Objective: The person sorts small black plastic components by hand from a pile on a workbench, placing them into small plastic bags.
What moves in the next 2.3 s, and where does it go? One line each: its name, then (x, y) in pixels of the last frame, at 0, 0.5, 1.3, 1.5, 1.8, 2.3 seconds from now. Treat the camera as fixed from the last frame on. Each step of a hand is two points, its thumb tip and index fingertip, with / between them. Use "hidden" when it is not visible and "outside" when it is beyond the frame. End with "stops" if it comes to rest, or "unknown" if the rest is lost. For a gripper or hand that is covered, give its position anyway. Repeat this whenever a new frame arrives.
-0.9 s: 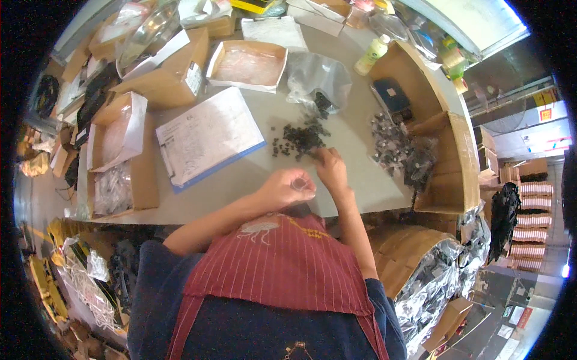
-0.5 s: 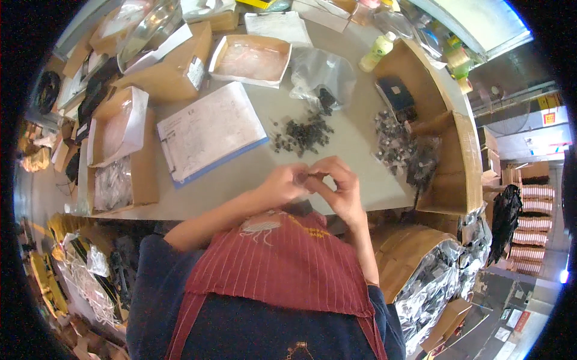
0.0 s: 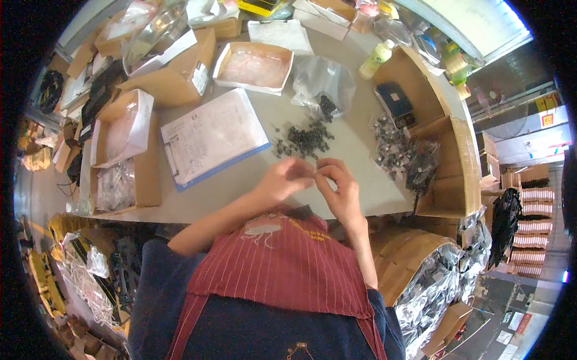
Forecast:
small clear plastic bag: (308, 175) (302, 183) (305, 185) (304, 185) (305, 186) (299, 185)
left hand: (309, 182)/(311, 174) (298, 179)/(298, 177) (303, 179)/(303, 176) (302, 177)/(303, 173) (304, 182)/(306, 178) (302, 170)/(301, 173)
right hand: (317, 179)/(317, 174) (309, 182)/(311, 175) (312, 184)/(311, 181) (311, 187)/(310, 185) (312, 186)/(312, 185) (317, 189)/(316, 194)

